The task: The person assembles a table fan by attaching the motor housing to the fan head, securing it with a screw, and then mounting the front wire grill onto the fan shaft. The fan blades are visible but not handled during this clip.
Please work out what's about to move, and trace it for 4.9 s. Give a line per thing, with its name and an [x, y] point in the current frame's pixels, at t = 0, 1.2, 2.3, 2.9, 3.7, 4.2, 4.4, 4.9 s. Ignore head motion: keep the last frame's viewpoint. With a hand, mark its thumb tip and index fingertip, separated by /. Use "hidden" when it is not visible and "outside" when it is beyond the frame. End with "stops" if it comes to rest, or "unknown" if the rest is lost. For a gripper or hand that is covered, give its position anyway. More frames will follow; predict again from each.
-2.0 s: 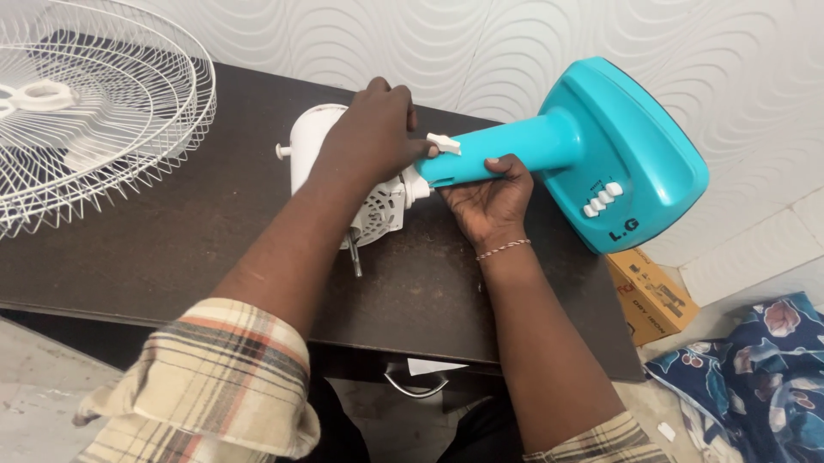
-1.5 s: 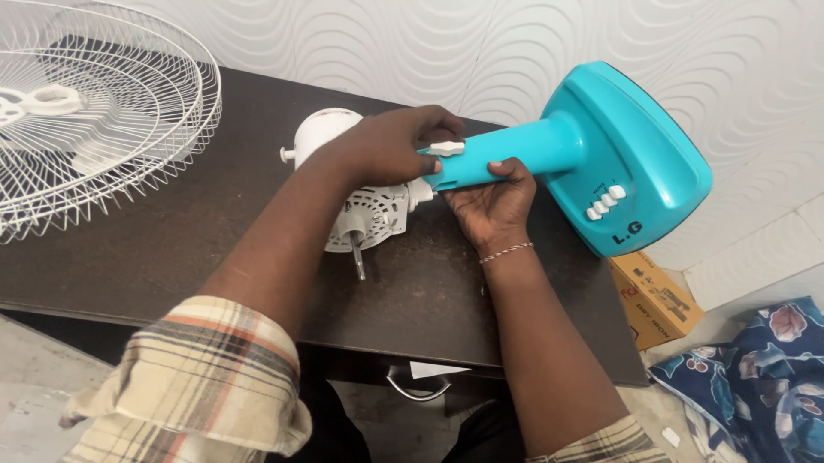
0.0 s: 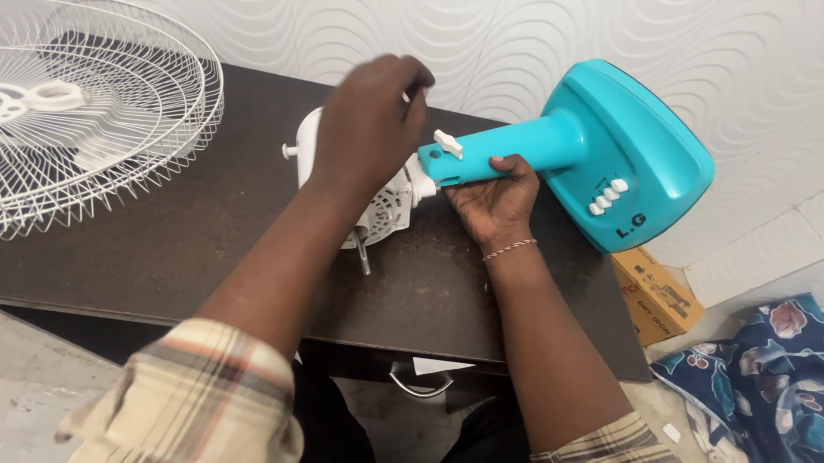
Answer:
turquoise fan stand with white motor: [505, 149] [517, 147] [554, 137] [537, 135] [549, 138] [517, 147] [507, 147] [498, 164]
left hand: [422, 94]/[420, 84] [378, 181]/[363, 63] [381, 127]/[367, 51] [378, 139]/[351, 59] [374, 126]/[351, 74] [374, 120]/[347, 78] stops
right hand: [499, 158]/[474, 138] [507, 143]/[476, 132] [454, 94]/[454, 100] [367, 83]/[374, 81] [433, 117]/[432, 122] [597, 249]/[688, 233] [634, 224]/[701, 201] [655, 88]/[673, 69]

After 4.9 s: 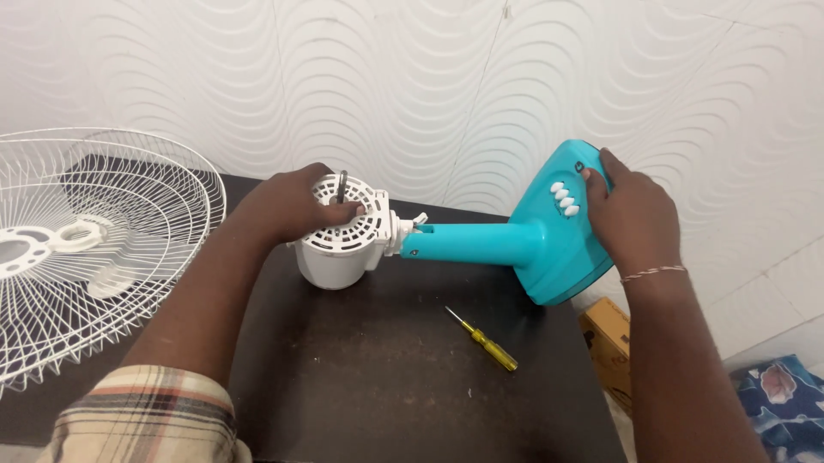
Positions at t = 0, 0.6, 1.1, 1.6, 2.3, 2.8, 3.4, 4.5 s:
turquoise fan stand with white motor: [471, 243] [469, 242] [468, 237] [469, 243] [459, 263] stops
white wire grille with perforated hub: [10, 251] [10, 251] [10, 251] [10, 251] [10, 251] [10, 251] [27, 271] [39, 235]
white plastic ring nut: [79, 234] [79, 234] [79, 234] [79, 234] [79, 234] [82, 259] [181, 205] [263, 324]
left hand: [354, 216]/[329, 183] [349, 205]/[317, 173] [323, 195]/[313, 181] [314, 192]/[301, 188] [95, 306]/[74, 295] outside [12, 435]/outside [8, 379]/outside
right hand: [592, 172]/[606, 153] [586, 186]/[636, 167] [589, 211]/[614, 195] [669, 204]/[675, 191] [311, 295]/[301, 278] [119, 295]/[86, 248] [171, 219]/[201, 211] [236, 229]/[261, 231]

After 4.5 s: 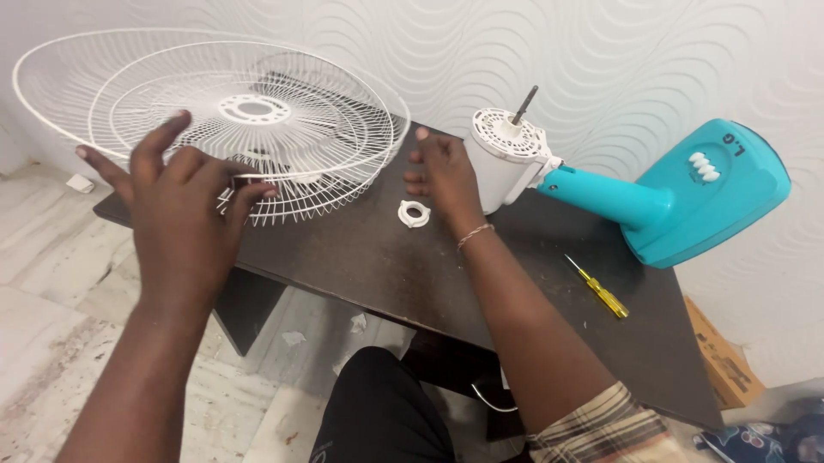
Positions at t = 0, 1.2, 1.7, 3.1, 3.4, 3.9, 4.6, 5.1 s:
turquoise fan stand with white motor: [597, 197] [597, 197] [597, 197] [591, 201] [589, 205] [589, 219] [586, 213] [584, 210]
white wire grille with perforated hub: [254, 109] [466, 28] [518, 79] [518, 108] [520, 112] [508, 142] [489, 160] [489, 162]
left hand: [266, 192]/[241, 186] [444, 186]/[422, 171] [488, 204]/[470, 185] [496, 197]/[475, 156] [510, 186]/[490, 149] [492, 237]/[480, 202] [469, 231]/[456, 208] [276, 110]/[313, 108]
right hand: [420, 131]/[422, 145] [657, 80]/[644, 64] [696, 123]/[672, 114] [709, 156]/[680, 148] [713, 157]/[683, 150] [727, 170]/[684, 158] [665, 192]/[640, 182] [657, 211]/[625, 201]

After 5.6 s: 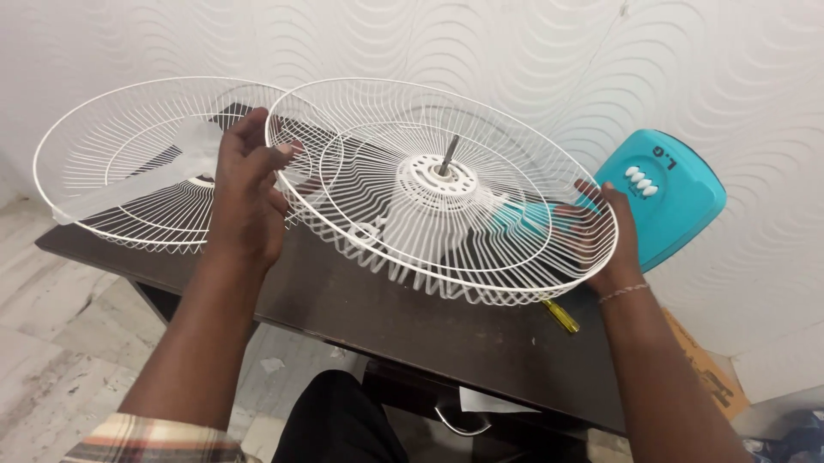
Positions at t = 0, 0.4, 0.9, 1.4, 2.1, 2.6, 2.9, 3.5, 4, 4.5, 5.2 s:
white plastic ring nut: [364, 233] [364, 233] [364, 233] [364, 233] [364, 233] [365, 237] [362, 236] [342, 257] [220, 110] [453, 141] [442, 166]
left hand: [279, 151]/[267, 115] [268, 154]/[257, 134] [269, 157]/[257, 135] [262, 146]/[256, 126] [265, 178]/[263, 168] [366, 238]/[368, 228] [359, 246]/[366, 237] [337, 267]/[338, 259] [245, 125]/[218, 120] [450, 159]/[442, 116] [432, 185]/[431, 158]
right hand: [607, 188]/[574, 186] [590, 169]/[558, 169] [579, 182]/[559, 177] [580, 187]/[559, 190] [621, 179]/[585, 192] [665, 151]/[638, 158] [627, 127]/[599, 139] [515, 160]/[502, 172] [456, 202]/[480, 161] [449, 211]/[470, 161] [447, 194]/[450, 143]

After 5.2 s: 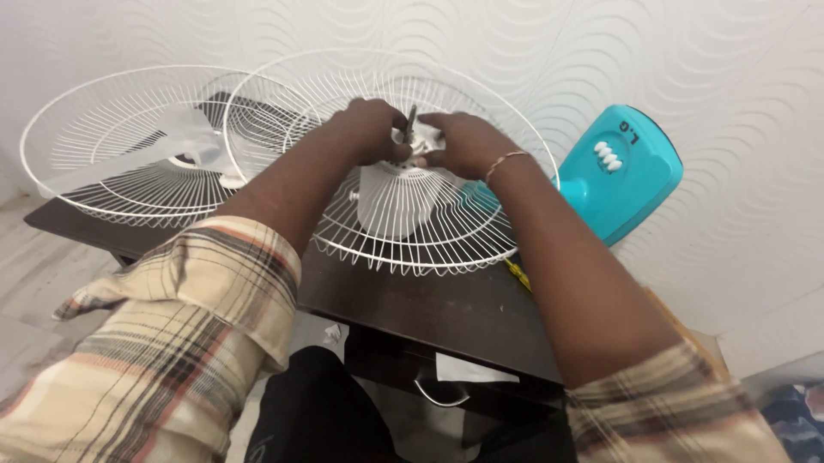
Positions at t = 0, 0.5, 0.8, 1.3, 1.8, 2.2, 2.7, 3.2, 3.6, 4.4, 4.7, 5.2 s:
left hand: [407, 162]/[406, 138] [398, 155]/[399, 125] [374, 146]/[399, 138] [380, 144]/[393, 123] [383, 144]/[391, 118] [389, 143]/[379, 121] [400, 151]/[375, 127] [402, 154]/[374, 134] [399, 142]/[376, 130] [389, 141]/[380, 130] [391, 136]/[376, 127] [391, 135]/[384, 122]
right hand: [420, 169]/[422, 122] [423, 155]/[418, 136] [410, 156]/[418, 134] [409, 155]/[411, 120] [411, 157]/[438, 142] [418, 163]/[430, 138] [420, 163]/[431, 148] [422, 161]/[431, 137] [425, 161]/[427, 135] [422, 164]/[428, 137] [421, 163]/[421, 135] [426, 163]/[428, 154]

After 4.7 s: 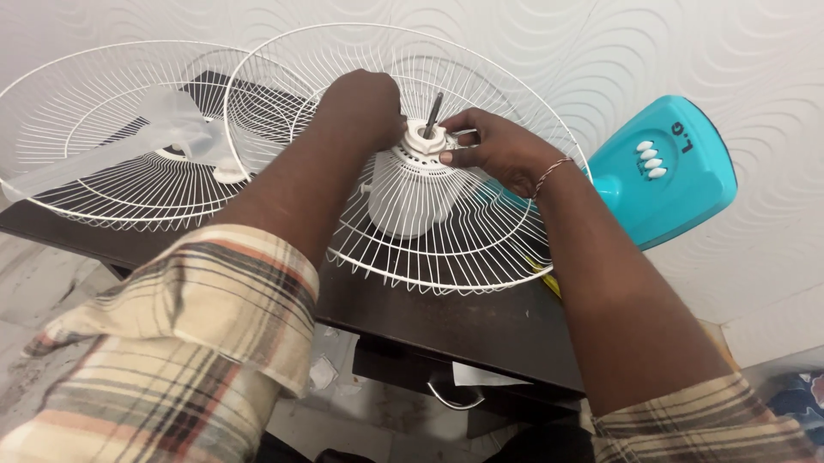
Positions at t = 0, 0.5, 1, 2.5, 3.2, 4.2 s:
left hand: [407, 129]/[389, 118] [406, 128]/[397, 113] [428, 158]/[377, 134] [405, 126]/[390, 110] [415, 158]/[387, 129] [427, 161]/[391, 116]
right hand: [441, 161]/[439, 128] [446, 161]/[448, 150] [444, 158]/[446, 130] stops

